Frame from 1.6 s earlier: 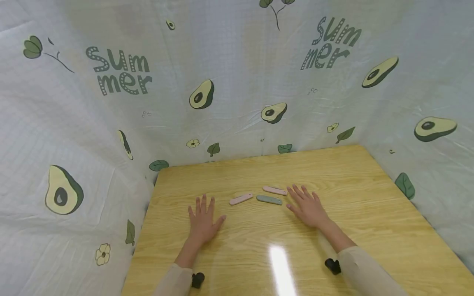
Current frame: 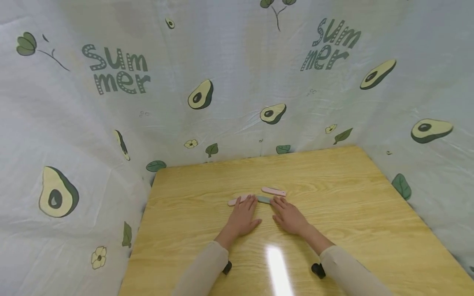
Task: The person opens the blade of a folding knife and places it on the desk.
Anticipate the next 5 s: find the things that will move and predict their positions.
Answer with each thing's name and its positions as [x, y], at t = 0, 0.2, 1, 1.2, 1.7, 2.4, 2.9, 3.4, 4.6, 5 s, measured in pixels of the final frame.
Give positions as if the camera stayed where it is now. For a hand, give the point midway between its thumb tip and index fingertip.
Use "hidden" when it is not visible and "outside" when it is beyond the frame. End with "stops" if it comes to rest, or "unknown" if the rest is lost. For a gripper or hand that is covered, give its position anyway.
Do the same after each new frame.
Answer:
green folding knife: [265, 200] [265, 200] [262, 204] [261, 204] [262, 206] [262, 215] [261, 216] [260, 218] [256, 215] [256, 215]
left hand: [261, 212] [261, 213] [261, 216] [261, 215] [258, 215] [257, 218] [256, 219] [256, 220] [253, 217] [252, 217]
right hand: [275, 211] [274, 211] [270, 212] [269, 212] [270, 211] [269, 217] [266, 220] [267, 219] [259, 215] [259, 213]

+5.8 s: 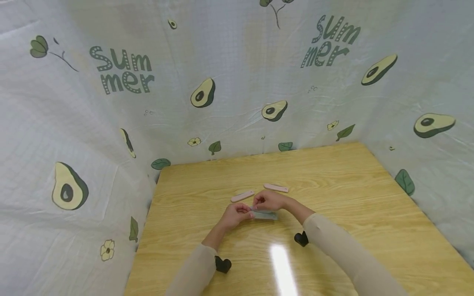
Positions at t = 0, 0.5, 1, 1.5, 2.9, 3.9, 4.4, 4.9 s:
green folding knife: [263, 215] [264, 213] [265, 213] [261, 210] [259, 204] [257, 210] stops
left hand: [254, 216] [254, 214] [252, 214] [246, 212] [240, 209] [239, 210] [238, 210] [231, 207]
right hand: [256, 211] [257, 205] [266, 196] [275, 194] [284, 196] [283, 204] [283, 204] [282, 200]

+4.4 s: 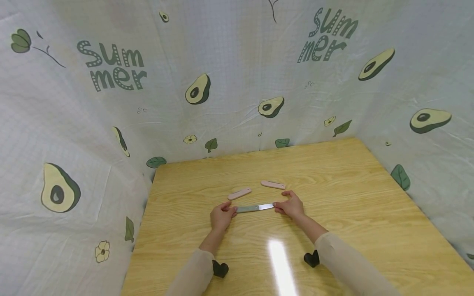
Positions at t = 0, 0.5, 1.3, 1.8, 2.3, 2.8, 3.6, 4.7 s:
pink folding knife: [239, 194] [239, 194] [239, 194] [240, 193] [240, 193] [245, 193] [250, 201] [255, 206]
left hand: [235, 208] [228, 205] [224, 198] [226, 198] [227, 195] [234, 195] [245, 203] [246, 208]
right hand: [280, 202] [279, 197] [253, 189] [252, 188] [254, 188] [256, 189] [253, 199] [250, 201]

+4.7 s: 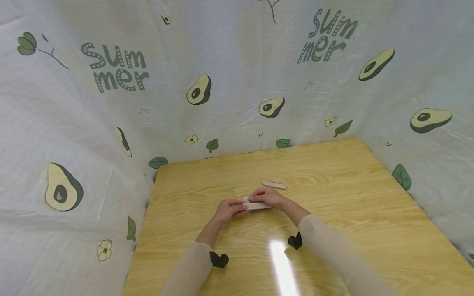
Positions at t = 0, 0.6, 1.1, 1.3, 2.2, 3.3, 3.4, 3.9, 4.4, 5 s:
pink folding knife: [256, 206] [257, 209] [255, 206] [252, 203] [253, 194] [253, 197] [253, 198] stops
left hand: [247, 207] [246, 209] [241, 207] [237, 205] [236, 199] [234, 199] [234, 199] [233, 200] [232, 198] [235, 189]
right hand: [251, 200] [252, 195] [261, 188] [268, 187] [278, 190] [279, 192] [278, 193] [278, 193] [278, 193] [285, 187]

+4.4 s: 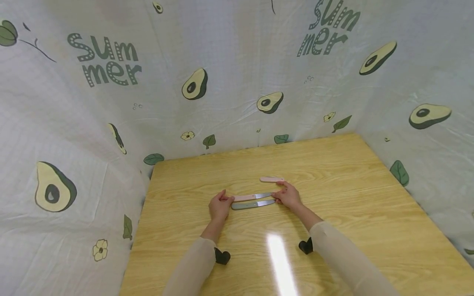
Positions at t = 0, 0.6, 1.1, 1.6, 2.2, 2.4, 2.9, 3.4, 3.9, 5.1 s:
pink folding knife: [272, 179] [272, 179] [272, 179] [273, 180] [272, 179] [269, 179] [266, 180] [263, 185] [259, 193] [254, 202]
left hand: [230, 195] [233, 187] [250, 175] [260, 176] [259, 176] [257, 177] [254, 180] [253, 184] [253, 193] [249, 202]
right hand: [277, 190] [283, 184] [286, 180] [284, 181] [282, 180] [282, 180] [279, 178] [271, 182] [263, 190] [256, 198]

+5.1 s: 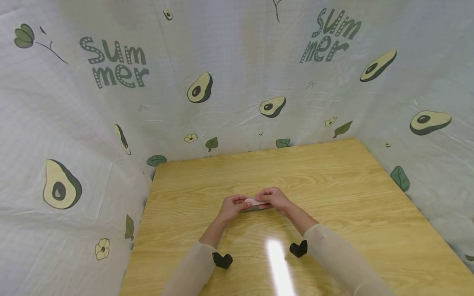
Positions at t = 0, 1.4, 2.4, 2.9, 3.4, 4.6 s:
pink folding knife: [256, 202] [258, 211] [251, 192] stops
left hand: [251, 204] [247, 212] [234, 198] [232, 192] stops
right hand: [257, 200] [260, 195] [277, 187] stops

